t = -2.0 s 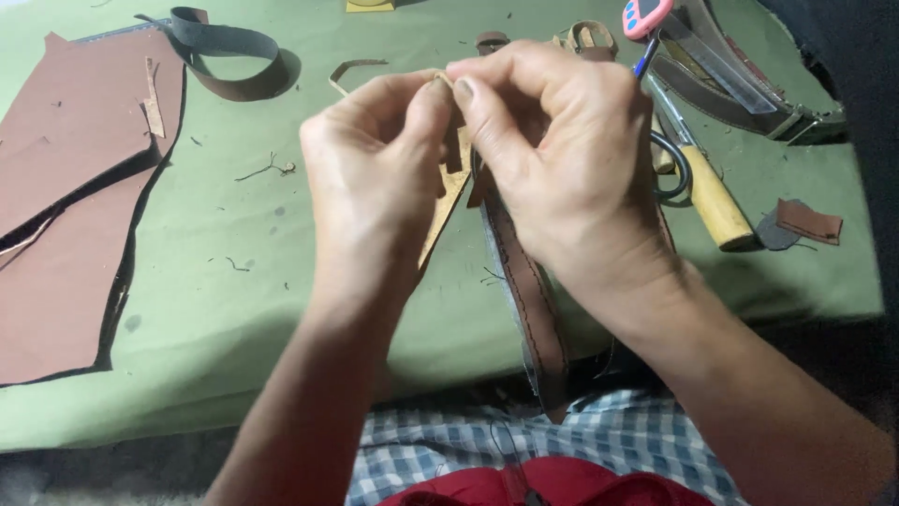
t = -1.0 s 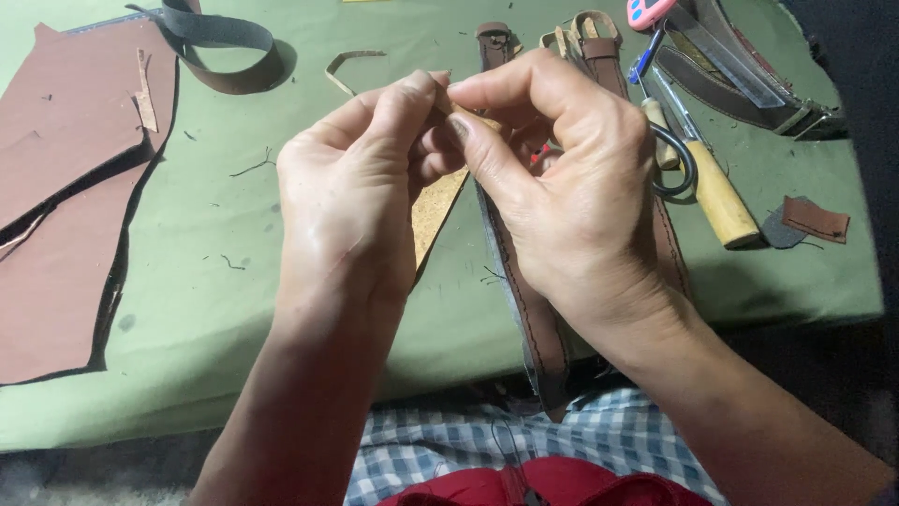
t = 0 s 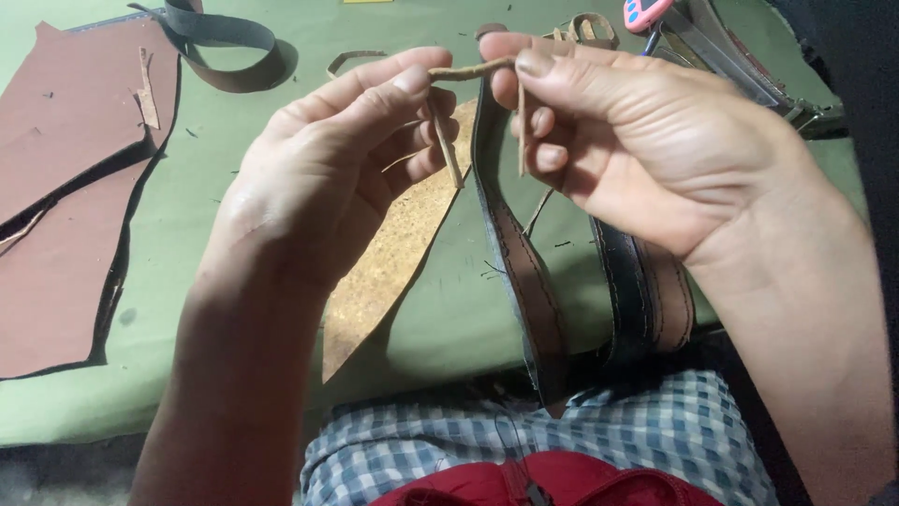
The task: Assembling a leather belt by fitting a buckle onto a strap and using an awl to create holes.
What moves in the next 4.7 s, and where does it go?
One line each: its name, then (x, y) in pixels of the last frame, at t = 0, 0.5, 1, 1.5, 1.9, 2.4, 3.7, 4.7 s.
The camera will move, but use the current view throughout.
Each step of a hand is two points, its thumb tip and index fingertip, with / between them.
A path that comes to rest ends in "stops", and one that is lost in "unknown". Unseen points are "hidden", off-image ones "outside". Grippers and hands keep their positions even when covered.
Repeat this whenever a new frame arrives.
tan U-shaped buckle frame: (471, 70) (477, 97) (486, 94) (484, 74) (482, 81) (491, 99) (472, 136) (415, 138)
left hand: (418, 83)/(443, 64) (465, 108)/(470, 110) (471, 109)/(463, 132) (461, 91)/(463, 86) (472, 89)/(477, 93) (464, 110)/(487, 103) (454, 120)/(460, 150) (398, 133)/(410, 148)
right hand: (518, 70)/(487, 52) (486, 99)/(478, 85) (494, 96)/(483, 91) (496, 82)/(491, 66) (499, 82)/(496, 80) (493, 102)/(496, 95) (470, 141)/(469, 132) (485, 146)/(496, 142)

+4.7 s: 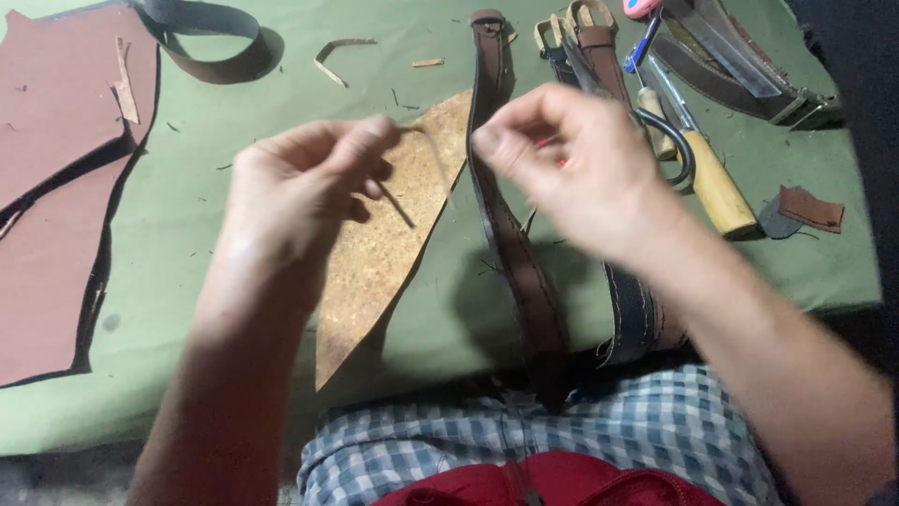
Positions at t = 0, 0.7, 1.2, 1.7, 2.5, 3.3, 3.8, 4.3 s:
tan U-shaped buckle frame: (407, 134) (390, 156) (378, 136) (376, 89) hidden hidden hidden (349, 11)
brown stitched leather belt strap: (508, 239) hidden hidden (473, 233) (455, 234) (458, 226) (459, 228) (461, 233)
left hand: (389, 128)/(402, 144) (377, 148)/(380, 179) (362, 131)/(372, 157) (359, 70)/(374, 82) (383, 53)/(405, 81) (424, 99)/(435, 133) (439, 116)/(452, 136) outside

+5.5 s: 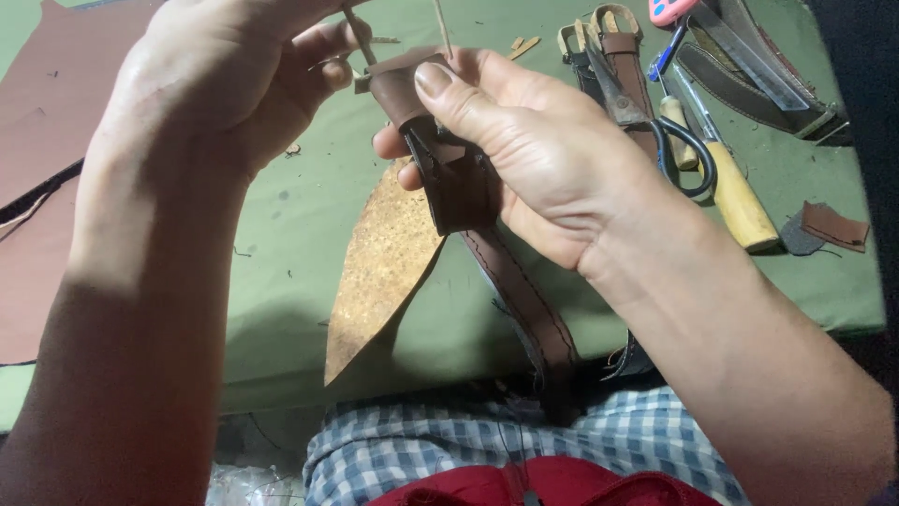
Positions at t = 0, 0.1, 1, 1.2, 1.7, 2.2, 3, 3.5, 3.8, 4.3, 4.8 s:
tan U-shaped buckle frame: (393, 11) (392, 12) (388, 22) (386, 23) (383, 10) (383, 6) (397, 13) (409, 17) stops
small flat brown buckle bar: hidden hidden (367, 101) (371, 102) (381, 94) (383, 95) (394, 94) hidden hidden hidden hidden
left hand: outside outside (361, 9)/(318, 4) (372, 5)/outside (353, 24)/(351, 16) (358, 19)/(365, 8) (368, 69)/(376, 97) (403, 106)/(415, 94) (399, 105)/(415, 88) (393, 85)/(410, 89) (397, 89)/(407, 91)
right hand: (421, 77)/(400, 84) (423, 76)/(400, 78) (421, 86)/(399, 86) (423, 85)/(402, 89) (438, 80)/(410, 70) (439, 84)/(412, 78) (446, 86)/(419, 66) (450, 81)/(432, 51) (454, 82)/(443, 47) (455, 86)/(457, 42) (453, 85)/(442, 45)

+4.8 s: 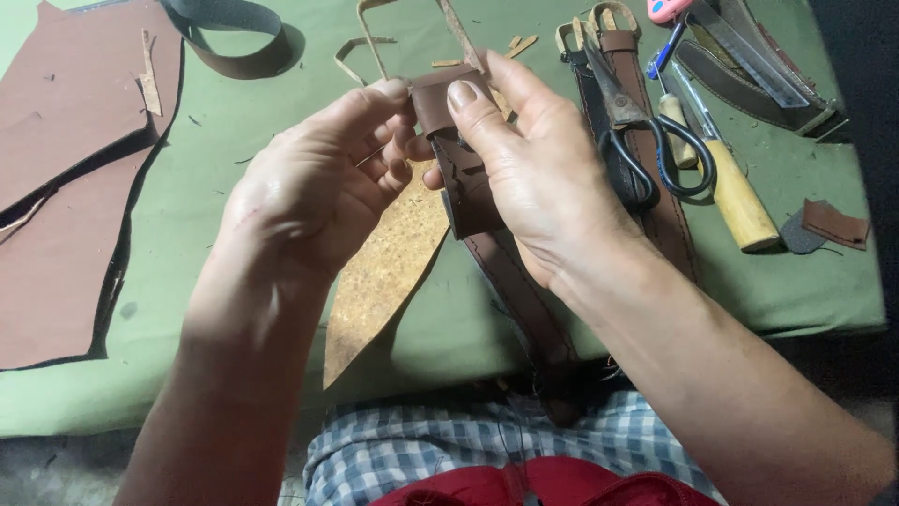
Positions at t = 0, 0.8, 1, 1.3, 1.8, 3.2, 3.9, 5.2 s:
left hand: (394, 91)/(404, 93) (388, 85)/(391, 86) (392, 91)/(389, 93) (392, 95)/(392, 89) (394, 99)/(390, 80) (406, 106)/(407, 90) (409, 105)/(412, 102) (413, 111)/(420, 109)
right hand: (450, 86)/(439, 46) (446, 84)/(443, 89) (446, 85)/(445, 87) (447, 88)/(447, 94) (445, 89)/(440, 103) (450, 95)/(446, 108) (453, 99)/(437, 104) (459, 99)/(479, 83)

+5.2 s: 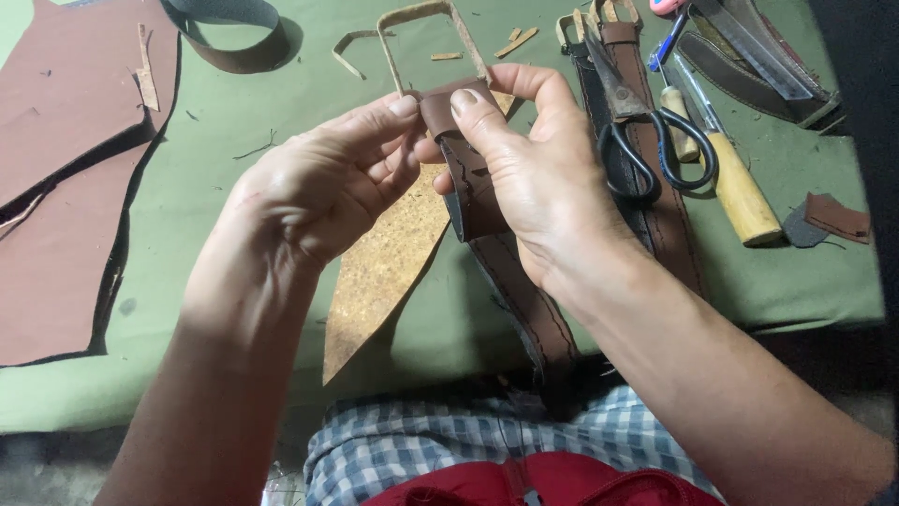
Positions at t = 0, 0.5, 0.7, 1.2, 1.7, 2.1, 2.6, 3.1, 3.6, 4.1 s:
tan U-shaped buckle frame: (417, 14) (422, 11) (427, 14) (441, 10) (440, 14) (443, 13) stops
left hand: (412, 106)/(420, 104) (415, 103)/(422, 101) (419, 108)/(423, 106) (428, 104)/(432, 105) (424, 113)/(428, 111) (426, 113)/(429, 111) (426, 103)/(430, 106) (431, 107)/(444, 113) stops
right hand: (459, 93)/(479, 77) (460, 94)/(483, 80) (464, 101)/(486, 84) (475, 100)/(513, 72) (473, 105)/(505, 97) (480, 103)/(509, 98) (483, 99)/(515, 89) (491, 105)/(519, 93) (486, 102)/(518, 93) (483, 102)/(514, 90)

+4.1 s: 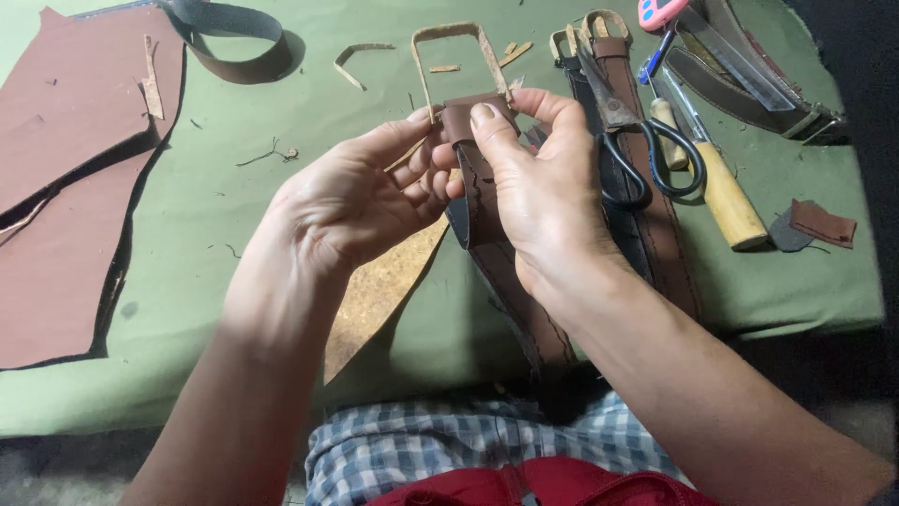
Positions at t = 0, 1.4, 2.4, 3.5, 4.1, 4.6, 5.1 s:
tan U-shaped buckle frame: (447, 31) (432, 33) (340, 121) stops
brown stitched leather belt strap: (494, 259) (487, 263) (492, 263) (495, 271) (478, 223) (483, 220) (492, 213)
small flat brown buckle bar: hidden hidden hidden (424, 141) (370, 181) (377, 200) (371, 162)
left hand: (431, 116)/(446, 123) (415, 111)/(426, 115) (344, 146)/(347, 150) (417, 145)/(427, 145) (342, 205)/(356, 213) (353, 223)/(363, 233) (349, 190)/(360, 195)
right hand: (483, 110)/(511, 99) (463, 120)/(497, 85) (461, 122)/(466, 126) (457, 138)/(461, 144) (477, 19)/(476, 28) unknown

